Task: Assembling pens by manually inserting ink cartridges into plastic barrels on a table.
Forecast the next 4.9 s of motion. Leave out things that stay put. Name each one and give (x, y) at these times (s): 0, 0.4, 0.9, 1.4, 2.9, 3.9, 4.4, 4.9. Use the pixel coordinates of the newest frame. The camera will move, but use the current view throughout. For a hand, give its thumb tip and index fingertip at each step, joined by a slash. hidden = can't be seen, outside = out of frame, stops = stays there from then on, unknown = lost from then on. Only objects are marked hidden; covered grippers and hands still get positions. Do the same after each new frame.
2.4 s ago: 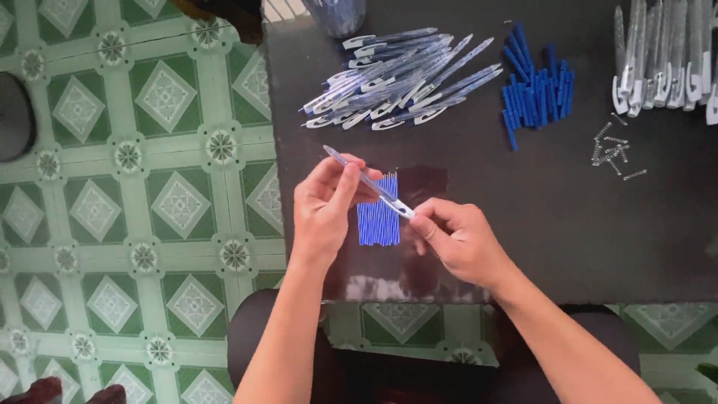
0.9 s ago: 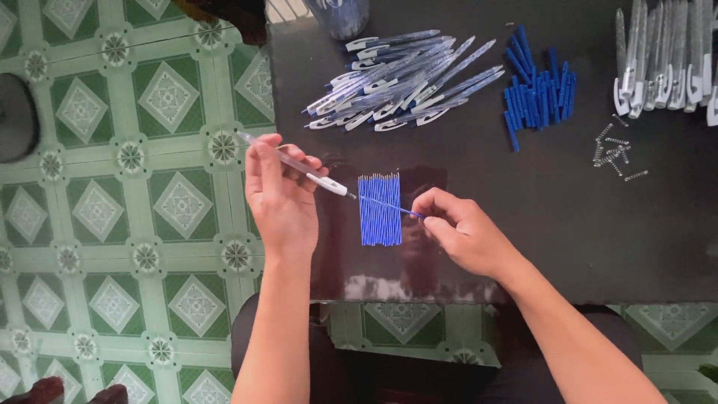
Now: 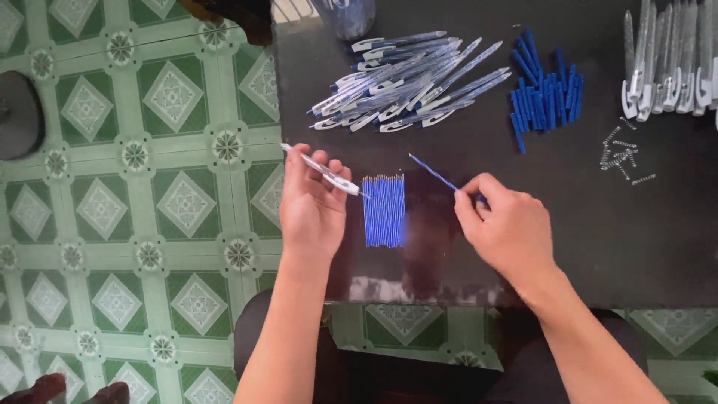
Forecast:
clear pen barrel with white clip: (322, 169) (315, 168) (318, 168) (323, 169) (404, 200) (680, 64) hidden hidden
thin blue ink cartridge: (439, 176) (419, 214) (404, 211) (405, 211) hidden hidden hidden hidden
blue plastic pen plunger: (481, 200) hidden hidden hidden hidden outside (441, 207) hidden
left hand: (289, 154)/(305, 152) (280, 152)/(296, 150) (284, 152)/(300, 150) (288, 152)/(305, 150) (395, 178)/(394, 181) (392, 178)/(402, 173) (442, 212)/(446, 207) (416, 182)/(414, 170)
right hand: (462, 197)/(467, 205) (439, 238)/(439, 225) (424, 236)/(411, 209) (413, 252)/(413, 208) (442, 223)/(447, 203) (699, 99)/(700, 96) (446, 209)/(436, 183) (547, 134)/(546, 131)

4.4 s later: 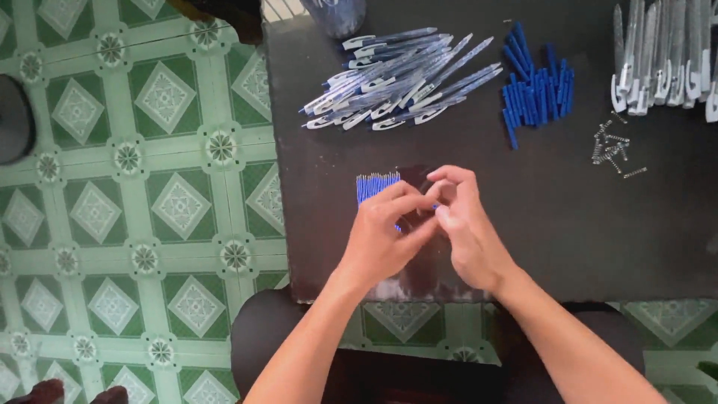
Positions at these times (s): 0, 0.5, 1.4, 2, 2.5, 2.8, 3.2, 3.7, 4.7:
clear pen barrel with white clip: hidden hidden hidden hidden hidden (409, 123) (363, 180) (369, 176) (316, 162)
left hand: (435, 212)/(440, 206) (408, 182)/(407, 170) (408, 182)/(412, 179) (398, 127)/(399, 122) (380, 134)/(393, 133) (398, 154)/(402, 123) (353, 166)/(361, 154) (359, 160)/(367, 159) (293, 146)/(302, 142)
right hand: (440, 209)/(430, 183) (539, 132)/(538, 129) (503, 120)/(530, 79) (505, 114)/(549, 72) (517, 139)/(529, 116) (433, 194)/(431, 179) (408, 207)/(402, 227) (410, 204)/(410, 221) (409, 211)/(398, 217)

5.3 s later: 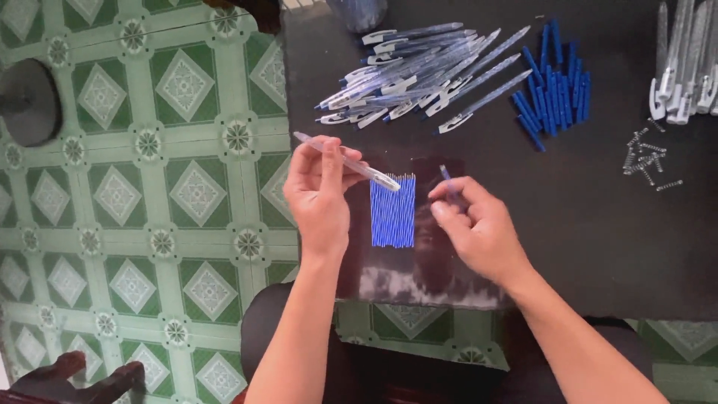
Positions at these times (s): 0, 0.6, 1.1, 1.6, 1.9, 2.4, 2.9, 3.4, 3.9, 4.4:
clear pen barrel with white clip: (349, 163) (330, 157) (329, 158) (366, 182) (399, 197) (395, 188) (334, 175) (344, 175) (363, 176) (414, 200)
thin blue ink cartridge: (450, 185) (511, 218) (511, 210) (500, 178) (445, 200) (435, 206) (424, 205) (424, 210) (418, 209) hidden
blue plastic pen plunger: hidden hidden hidden hidden hidden hidden hidden (442, 222) (444, 209) (447, 195)
small metal spring: (496, 174) (623, 153) (623, 153) (623, 153) (623, 153) hidden hidden hidden hidden hidden
left hand: (327, 143)/(335, 142) (307, 141)/(318, 143) (305, 142)/(317, 143) (371, 157)/(387, 162) (441, 200)/(446, 196) (428, 187)/(426, 176) (363, 147)/(368, 143) (371, 151)/(381, 148) (400, 173)/(405, 171) (448, 216)/(448, 201)
right hand: (444, 211)/(436, 201) (508, 251)/(529, 240) (525, 237)/(519, 212) (515, 192)/(497, 198) (453, 209)/(440, 225) (441, 211)/(438, 208) (425, 219)/(429, 206) (430, 222)/(425, 205) (447, 215)/(432, 188) (453, 221)/(450, 175)

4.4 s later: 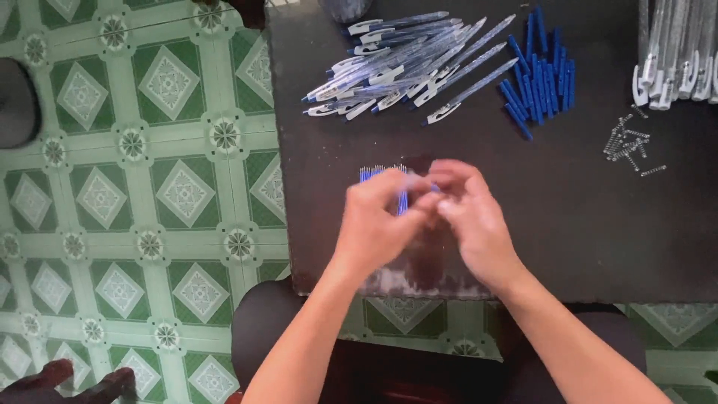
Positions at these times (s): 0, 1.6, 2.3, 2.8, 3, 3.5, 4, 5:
clear pen barrel with white clip: (472, 91) (472, 91) (421, 127) (373, 177) (374, 177) (342, 166) (344, 169) (340, 175)
left hand: (435, 208)/(434, 193) (389, 127)/(389, 115) (432, 173)/(428, 161) (351, 159)/(358, 140) (351, 159)/(360, 150) (314, 144)/(316, 150) (315, 150)/(317, 152) (382, 168)/(382, 168)
right hand: (440, 214)/(436, 168) outside/(701, 115) (452, 190)/(445, 175) (421, 207)/(408, 230) (422, 206)/(414, 231) (419, 215)/(420, 215) (428, 214)/(411, 212) (430, 204)/(415, 207)

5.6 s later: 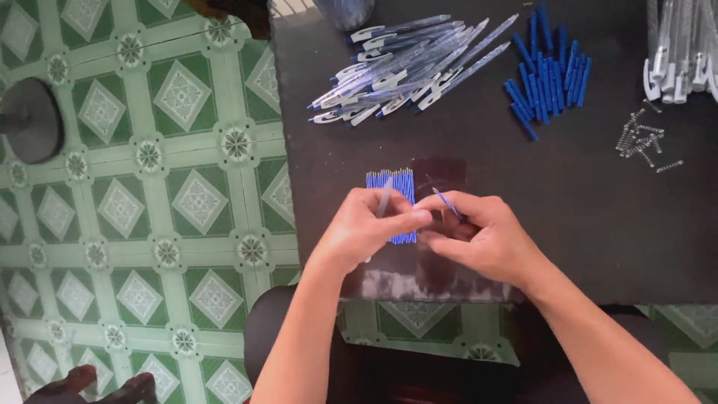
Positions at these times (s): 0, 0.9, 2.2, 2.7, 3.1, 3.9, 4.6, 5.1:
clear pen barrel with white clip: (379, 213) (373, 198) (318, 183) (389, 202) (387, 203) (366, 205) hidden hidden
thin blue ink cartridge: (448, 204) (429, 198) (421, 199) hidden hidden hidden hidden hidden
blue plastic pen plunger: hidden hidden hidden (461, 215) (427, 188) hidden hidden hidden
left hand: (428, 220)/(414, 223) (426, 187)/(424, 190) (353, 152)/(359, 149) (433, 206)/(434, 194) (430, 198)/(427, 191) (348, 166)/(390, 161) (355, 161)/(362, 147) (399, 106)/(399, 88)
right hand: (428, 239)/(415, 213) (439, 214)/(419, 210) (424, 223)/(427, 195) (462, 205)/(438, 174) (446, 203)/(429, 177) (594, 94)/(590, 91) (710, 119)/(707, 98) (676, 77)/(668, 78)

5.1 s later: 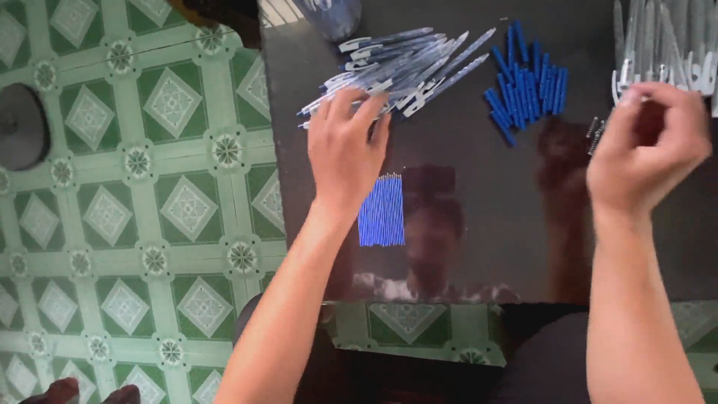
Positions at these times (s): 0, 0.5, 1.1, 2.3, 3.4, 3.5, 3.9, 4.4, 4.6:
clear pen barrel with white clip: hidden (350, 153) (364, 191) (293, 171) (364, 202) (364, 204) (373, 206) (333, 191) (382, 208)
thin blue ink cartridge: hidden hidden hidden (387, 205) (452, 184) (444, 197) (447, 206) (422, 204) (411, 203)
left hand: (384, 116)/(384, 98) (330, 144)/(336, 139) (346, 174)/(350, 176) (263, 158)/(271, 152) (406, 204)/(405, 199) (407, 207)/(406, 203) (418, 214)/(415, 205) (376, 184)/(376, 173) (426, 213)/(425, 195)
right hand: (641, 89)/(634, 91) (462, 177)/(448, 176) (412, 212)/(409, 244) (413, 214)/(400, 224) (428, 209)/(423, 192) (417, 228)/(414, 192) (426, 223)/(421, 198) (579, 123)/(618, 126) (438, 215)/(422, 221)

